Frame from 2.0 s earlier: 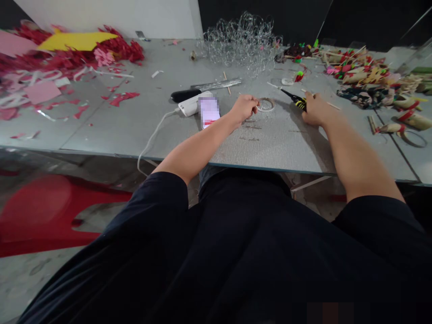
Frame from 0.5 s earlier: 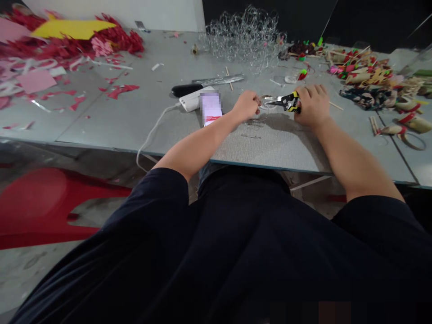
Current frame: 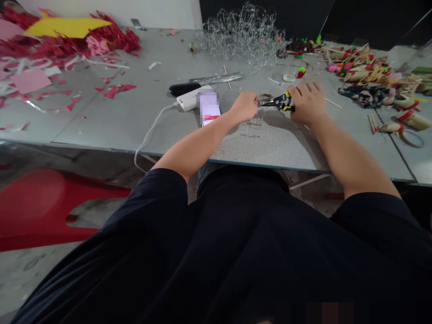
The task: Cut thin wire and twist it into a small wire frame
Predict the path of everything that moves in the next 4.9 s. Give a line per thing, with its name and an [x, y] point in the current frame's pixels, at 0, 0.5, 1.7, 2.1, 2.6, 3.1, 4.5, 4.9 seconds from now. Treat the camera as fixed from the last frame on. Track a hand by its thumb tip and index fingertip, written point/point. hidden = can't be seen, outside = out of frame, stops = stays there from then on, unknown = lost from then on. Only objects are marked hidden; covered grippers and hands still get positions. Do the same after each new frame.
yellow and black snips: [288, 102] [287, 103] [287, 101] [287, 101] [286, 102] [286, 101] [287, 101] [301, 88]
right hand: [288, 103]/[287, 89] [288, 103]/[286, 94] [284, 106]/[288, 90] [288, 104]/[289, 91] [283, 106]/[287, 88] [281, 109]/[286, 87] [282, 106]/[287, 88] [295, 94]/[304, 74]

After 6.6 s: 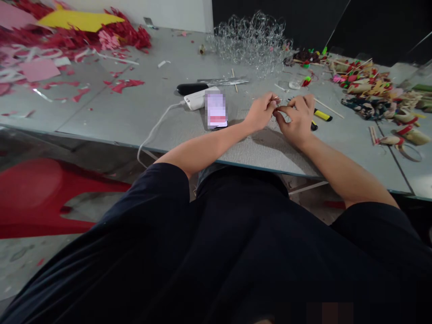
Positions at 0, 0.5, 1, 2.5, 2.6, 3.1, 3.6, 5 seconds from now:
small wire frame: [257, 130] [257, 130] [257, 130] [269, 123] stops
left hand: [274, 102]/[280, 107] [270, 109]/[274, 112] [271, 106]/[273, 112] [267, 103]/[271, 110] [267, 104]/[272, 109] [268, 106]/[272, 111] [269, 107]/[272, 112] [272, 112]/[270, 118]
right hand: [272, 112]/[276, 111] [282, 102]/[285, 113] [285, 103]/[285, 114] [271, 126]/[277, 106] [271, 123]/[278, 107] [273, 122]/[278, 112] [274, 123]/[276, 111] [273, 129]/[276, 118]

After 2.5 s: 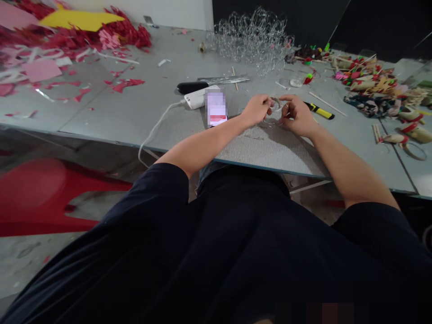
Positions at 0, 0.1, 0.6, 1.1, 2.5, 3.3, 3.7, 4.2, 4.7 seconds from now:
left hand: [268, 101]/[272, 108] [268, 102]/[273, 107] [269, 104]/[273, 109] [270, 105]/[273, 111] [273, 110]/[271, 116] [273, 113]/[272, 119] [276, 116]/[270, 121] [276, 119]/[274, 123] [276, 118]/[275, 123]
right hand: [272, 124]/[278, 104] [272, 122]/[279, 105] [274, 120]/[279, 110] [275, 122]/[277, 109] [274, 128]/[278, 116] [274, 128]/[277, 119] [273, 130]/[278, 121] [273, 128]/[276, 122] [273, 125]/[272, 118]

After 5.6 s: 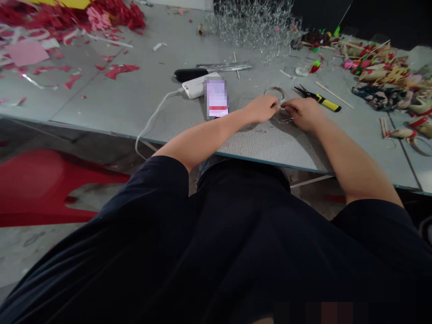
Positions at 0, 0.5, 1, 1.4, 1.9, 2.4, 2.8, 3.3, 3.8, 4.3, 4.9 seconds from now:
left hand: [278, 106]/[276, 115] [278, 106]/[277, 114] [276, 105]/[277, 115] [276, 106]/[276, 115] [276, 106]/[276, 115] [275, 105]/[276, 114] [275, 106]/[275, 114] [275, 105]/[277, 113] [275, 106]/[276, 113] [275, 106]/[278, 113] [287, 106]/[280, 114]
right hand: [284, 108]/[277, 109] [282, 108]/[279, 109] [281, 113]/[279, 107] [279, 114]/[281, 109] [278, 116]/[277, 111] [277, 116]/[277, 111] [277, 117]/[281, 113] [277, 119]/[278, 113] [279, 117]/[282, 114] [275, 120]/[278, 114] [277, 120]/[279, 114]

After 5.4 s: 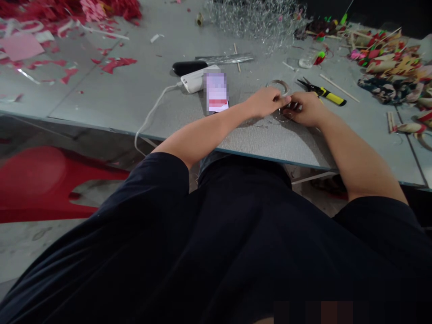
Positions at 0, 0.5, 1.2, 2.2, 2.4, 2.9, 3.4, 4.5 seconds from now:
small wire frame: [283, 111] [283, 110] [284, 111] [285, 108] [285, 108] [283, 109] [279, 111] [274, 109]
left hand: [291, 99]/[281, 110] [287, 105]/[279, 109] [286, 102]/[278, 110] [285, 103]/[275, 109] [286, 103]/[275, 110] [278, 102]/[274, 106] [279, 97]/[273, 99] [282, 89]/[277, 94]
right hand: [278, 117]/[281, 110] [277, 117]/[281, 110] [278, 116]/[285, 110] [283, 107]/[284, 109] [283, 106]/[284, 109] [280, 112]/[283, 108] [279, 116]/[287, 112] [277, 106]/[284, 111]

